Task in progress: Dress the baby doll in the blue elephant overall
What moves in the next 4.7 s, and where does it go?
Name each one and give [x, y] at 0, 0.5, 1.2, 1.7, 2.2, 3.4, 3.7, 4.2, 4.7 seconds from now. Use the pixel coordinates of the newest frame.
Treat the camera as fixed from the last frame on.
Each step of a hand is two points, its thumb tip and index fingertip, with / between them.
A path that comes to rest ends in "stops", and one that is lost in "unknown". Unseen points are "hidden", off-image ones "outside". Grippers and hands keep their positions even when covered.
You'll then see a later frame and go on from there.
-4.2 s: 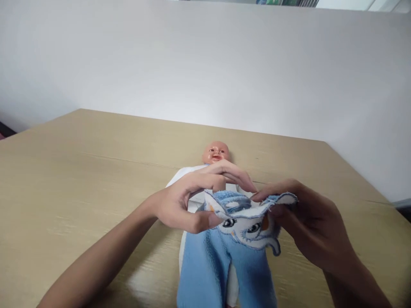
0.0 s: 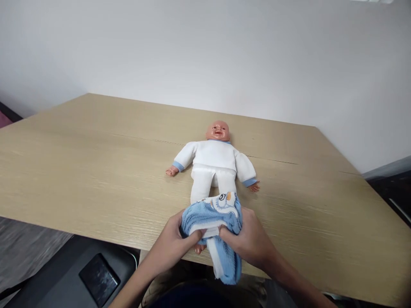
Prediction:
blue elephant overall: [215, 224] [214, 193] [212, 216] [210, 195] [212, 195] [223, 202] stops
left hand: [206, 226]/[206, 218] [202, 190]/[199, 191] [198, 216]/[199, 208] [191, 198]/[195, 187] [195, 201]/[198, 185] [220, 203]/[225, 201] [217, 207]/[222, 205] [220, 199]/[223, 200] [224, 193]/[226, 198]
right hand: [222, 224]/[228, 225] [215, 192]/[219, 194] [215, 215]/[215, 212] [212, 202]/[208, 195] [224, 193]/[225, 190] [237, 191]/[236, 201] [246, 182]/[233, 187] [244, 196]/[234, 197] [240, 213]/[234, 212]

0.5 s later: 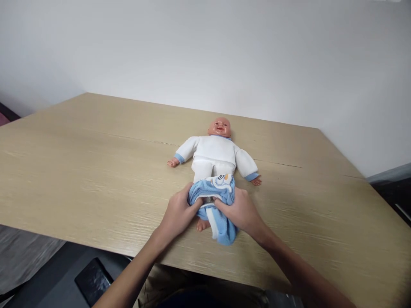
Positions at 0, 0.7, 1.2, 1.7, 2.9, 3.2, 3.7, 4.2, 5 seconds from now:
blue elephant overall: [215, 198] [213, 223] [211, 201] [213, 202] [225, 211] [227, 211] [225, 210] [224, 210] [224, 198]
left hand: [202, 195]/[200, 197] [198, 223]/[199, 214] [192, 204]/[195, 193] [195, 208]/[198, 190] [222, 212]/[227, 209] [219, 218]/[224, 213] [222, 208]/[225, 208] [226, 202]/[228, 206] [224, 210]/[230, 208]
right hand: [216, 198]/[221, 200] [216, 222]/[216, 219] [213, 209]/[208, 202] [226, 200]/[226, 197] [239, 199]/[238, 208] [249, 189]/[235, 192] [246, 203]/[236, 203] [243, 222]/[236, 219] [246, 197]/[238, 201]

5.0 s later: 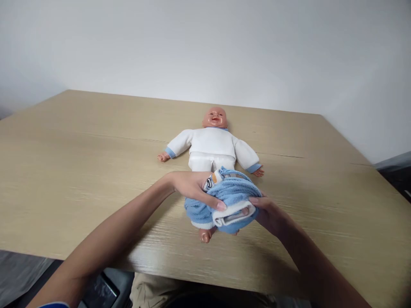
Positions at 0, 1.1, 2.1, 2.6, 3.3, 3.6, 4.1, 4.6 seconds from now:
baby doll in white top: [212, 155] [212, 155] [212, 155] [212, 155] [212, 155] [212, 155] [211, 160] [210, 164]
blue elephant overall: [223, 199] [229, 222] [222, 204] [214, 199] [216, 204] [212, 197] [210, 178] [209, 186]
left hand: [223, 215]/[230, 211] [220, 220]/[226, 199] [219, 205]/[212, 202] [201, 204]/[199, 185] [191, 200]/[187, 197] [188, 175]/[185, 178] [197, 149]/[193, 146] [191, 155]/[191, 162]
right hand: [248, 198]/[238, 202] [245, 232]/[244, 224] [237, 212]/[239, 207] [236, 195]/[242, 195] [235, 181]/[232, 178] [233, 185]/[232, 180] [235, 164]/[235, 160] [234, 167]/[229, 169]

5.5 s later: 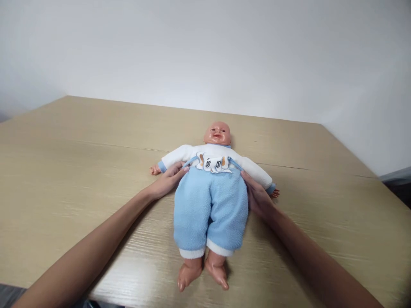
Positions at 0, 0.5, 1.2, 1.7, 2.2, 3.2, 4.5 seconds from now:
left hand: [190, 167]/[189, 173] [185, 186]/[185, 184] [188, 171]/[189, 171] [185, 166]/[183, 169] [189, 170]/[191, 174] [186, 163]/[186, 167] [183, 163]/[183, 163]
right hand: [239, 170]/[234, 168] [241, 193]/[237, 185] [237, 177]/[233, 171] [246, 174]/[239, 169] [240, 175]/[233, 176] [244, 170]/[239, 172] [175, 154]/[175, 154]

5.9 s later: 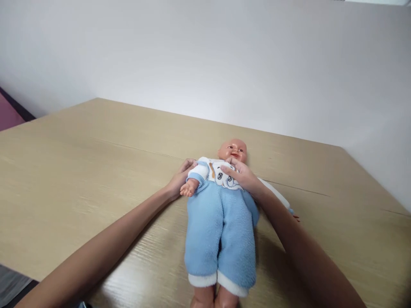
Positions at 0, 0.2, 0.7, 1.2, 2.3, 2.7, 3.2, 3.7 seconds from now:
left hand: [198, 162]/[198, 166] [204, 156]/[201, 160] unknown
right hand: [219, 166]/[225, 168] [223, 166]/[228, 168] [231, 167]/[234, 169] [233, 167]/[235, 168] [260, 194]/[263, 187] [279, 219]/[281, 205] [274, 182]/[281, 172] [255, 193]/[252, 185]

